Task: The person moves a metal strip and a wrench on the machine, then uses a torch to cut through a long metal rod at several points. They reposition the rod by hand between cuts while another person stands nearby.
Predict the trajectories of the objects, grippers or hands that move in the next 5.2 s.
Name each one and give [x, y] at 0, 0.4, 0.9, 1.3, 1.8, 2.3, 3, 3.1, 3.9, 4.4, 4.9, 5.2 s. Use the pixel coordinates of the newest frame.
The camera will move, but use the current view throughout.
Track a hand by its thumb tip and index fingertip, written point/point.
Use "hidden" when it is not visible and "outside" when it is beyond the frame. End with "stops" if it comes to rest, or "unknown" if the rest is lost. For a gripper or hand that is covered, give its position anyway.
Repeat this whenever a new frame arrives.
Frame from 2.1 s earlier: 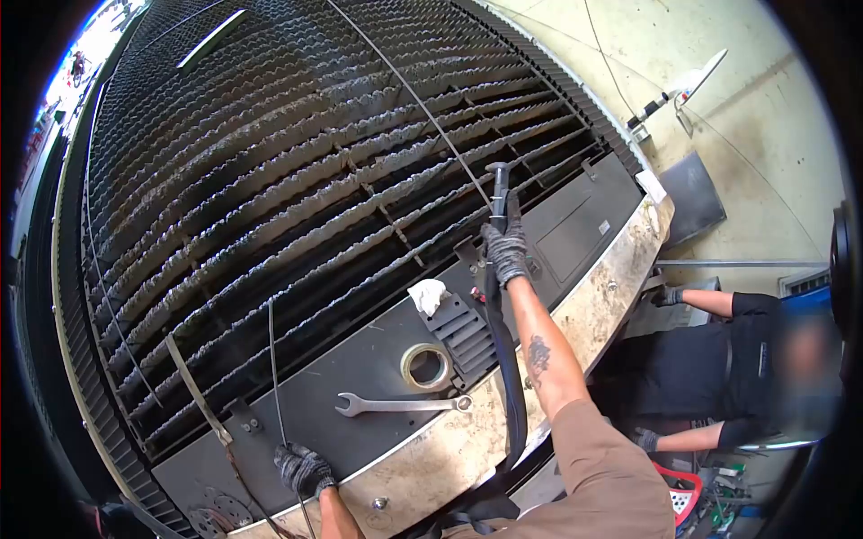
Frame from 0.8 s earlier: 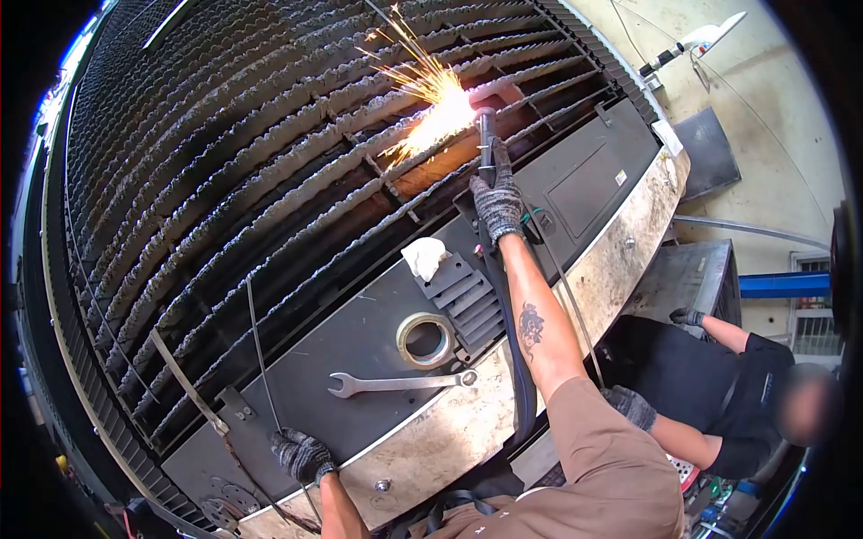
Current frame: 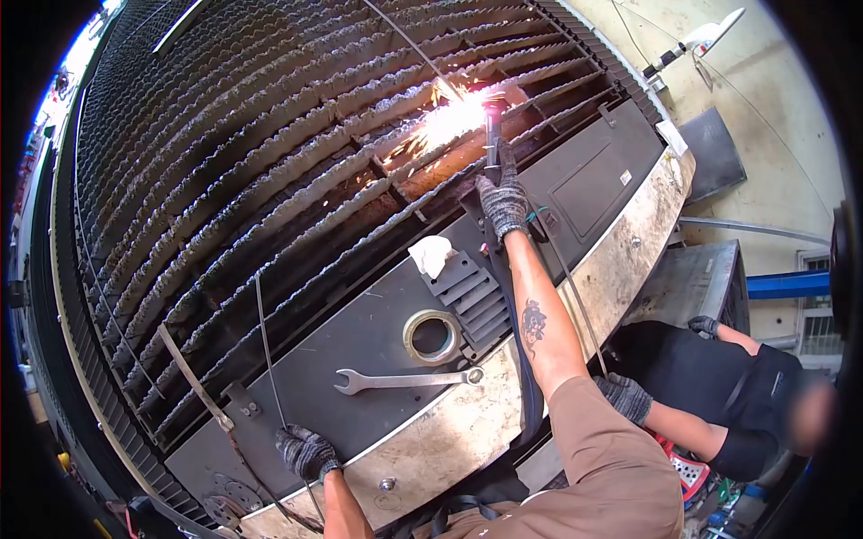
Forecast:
black plasma cutting torch: [494, 155] [493, 156] [492, 157] [493, 157] [539, 234] [543, 393] [577, 432] [573, 427] [515, 370] hidden hidden hidden
long U-shaped thin metal rod: [415, 47] [415, 47] [415, 47] [415, 47] [415, 47] [415, 47] [415, 47] [415, 47] [415, 47] outside outside outside
thin metal strip offcut: [272, 377] [272, 378] [273, 378] [273, 378] [275, 394] [434, 371] [574, 194] [569, 191] hidden hidden hidden hidden
left hand: [289, 427]/[281, 434] [289, 427]/[282, 434] [288, 427]/[282, 433] [289, 427]/[282, 434] [287, 431]/[278, 432] [434, 393]/[418, 385] [594, 234]/[590, 230] [589, 235]/[587, 228] [146, 365]/[144, 367] [119, 331]/[118, 341] unknown
right hand: [483, 182]/[503, 144] [482, 180]/[503, 141] [481, 180]/[502, 142] [479, 181]/[501, 141] [547, 294]/[584, 236] [589, 436]/[595, 406] [603, 444]/[614, 426] [599, 439]/[611, 419] [539, 388]/[525, 365] [410, 66]/[431, 47] outside/[447, 5] [467, 44]/[482, 55]

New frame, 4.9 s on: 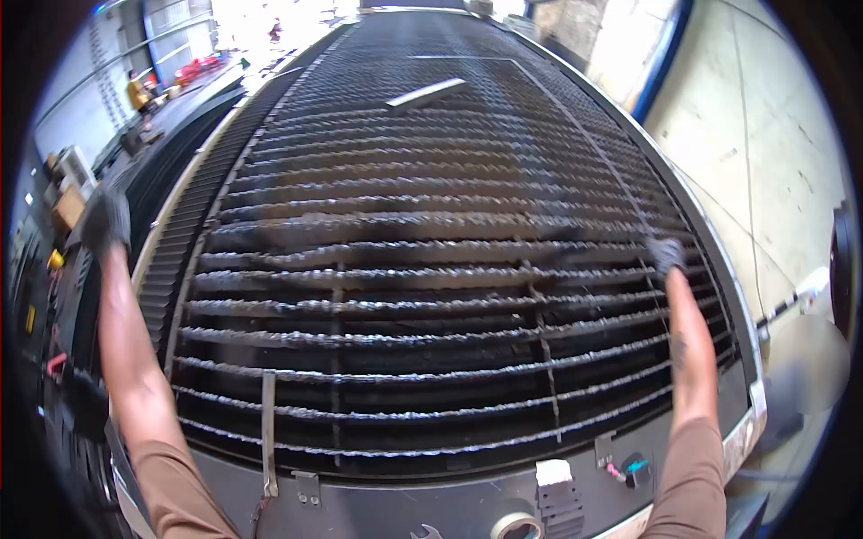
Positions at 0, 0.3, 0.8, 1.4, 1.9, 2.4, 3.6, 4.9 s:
long U-shaped thin metal rod: [587, 137] [593, 168] [663, 200] [730, 212] [733, 297] [707, 374] [686, 399] [686, 375]
right hand: [649, 240]/[660, 253] [658, 297]/[662, 309] [664, 499]/[658, 503] [740, 447]/[726, 463] outside outside outside outside

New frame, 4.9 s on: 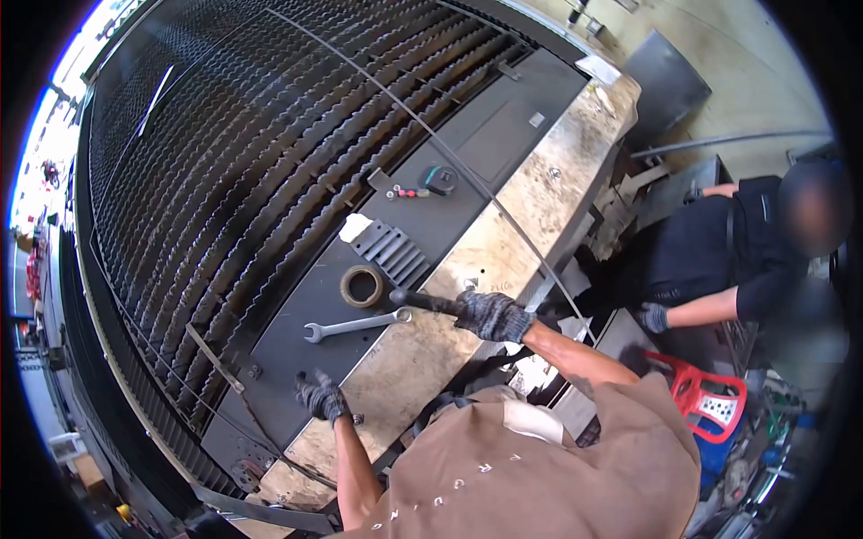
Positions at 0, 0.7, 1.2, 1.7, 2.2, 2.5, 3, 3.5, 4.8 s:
black plasma cutting torch: [438, 305] [440, 146] [432, 148] [430, 147] [437, 145] [439, 143] [431, 143] [440, 142] [428, 142]
left hand: [316, 370]/[299, 377] [322, 346]/[303, 366] unknown
right hand: [455, 317]/[458, 305] [433, 161]/[447, 137] [431, 162]/[438, 135] [425, 158]/[436, 131] [433, 156]/[445, 130] [433, 153]/[447, 129] [425, 154]/[434, 122] [434, 155]/[448, 131] [424, 158]/[433, 122]

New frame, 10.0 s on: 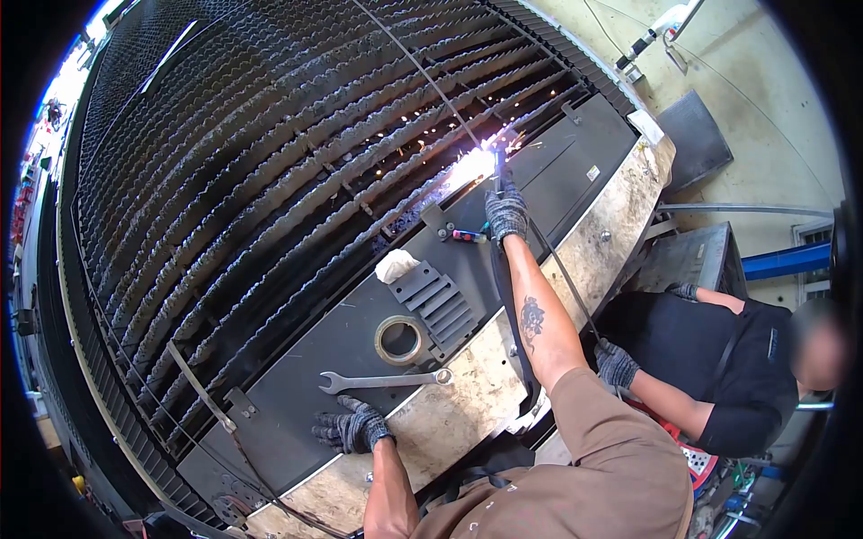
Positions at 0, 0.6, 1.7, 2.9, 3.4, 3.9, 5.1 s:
black plasma cutting torch: [500, 179] [491, 207] [172, 421] [172, 441] [173, 432] [173, 434] [354, 393]
long U-shaped thin metal rod: [423, 70] [423, 70] [129, 432] [120, 436] [122, 436] [122, 436] [412, 43]
left hand: [340, 400]/[315, 418] [345, 405]/[323, 422] [250, 482]/[236, 491] [248, 483]/[234, 493] [248, 484]/[235, 493] [249, 483]/[234, 492] [267, 513]/[260, 512]
right hand: [490, 193]/[506, 166] [484, 232]/[494, 199] [182, 431]/[161, 416] [185, 448]/[163, 443] [187, 440]/[164, 431] [185, 441]/[162, 433] [356, 421]/[342, 380]

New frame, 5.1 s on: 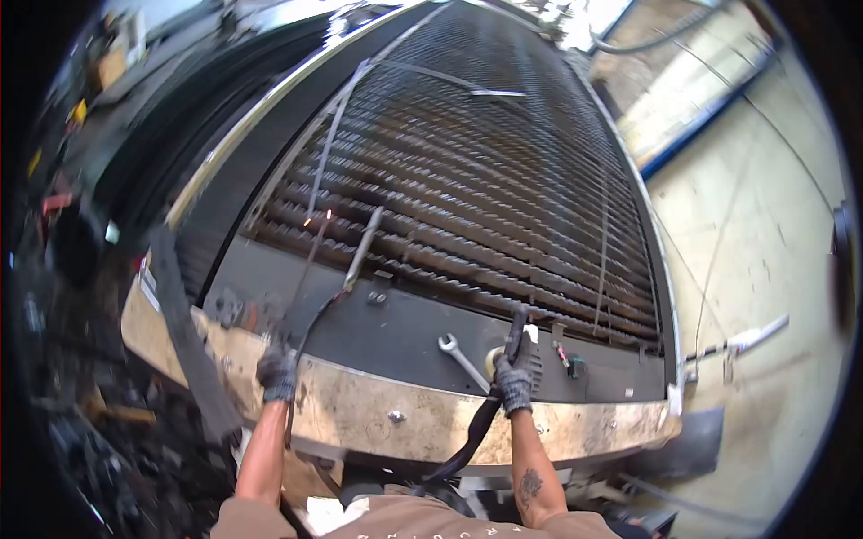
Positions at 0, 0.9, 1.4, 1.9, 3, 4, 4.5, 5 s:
black plasma cutting torch: [514, 344] [500, 392] [500, 392] [500, 392] [500, 392] [500, 392] [500, 392] [503, 399]
long U-shaped thin metal rod: [425, 74] [425, 74] [425, 74] [425, 74] [593, 186] [607, 282] [609, 330] [639, 268]
thin metal strip offcut: [291, 317] [720, 304] [603, 419] [576, 446] hidden hidden hidden hidden
left hand: [284, 348]/[276, 341] [712, 317]/[702, 317] [634, 351]/[635, 335] [439, 257]/[425, 249] [308, 146]/[288, 154] [603, 170]/[603, 170] [494, 323]/[483, 317] [418, 305]/[407, 302]
right hand: [494, 358]/[521, 332] [538, 372]/[537, 343] [596, 409]/[591, 412] [586, 445]/[590, 443] [608, 289]/[612, 299] [482, 375]/[478, 375] [437, 370]/[436, 358] [484, 415]/[517, 408]

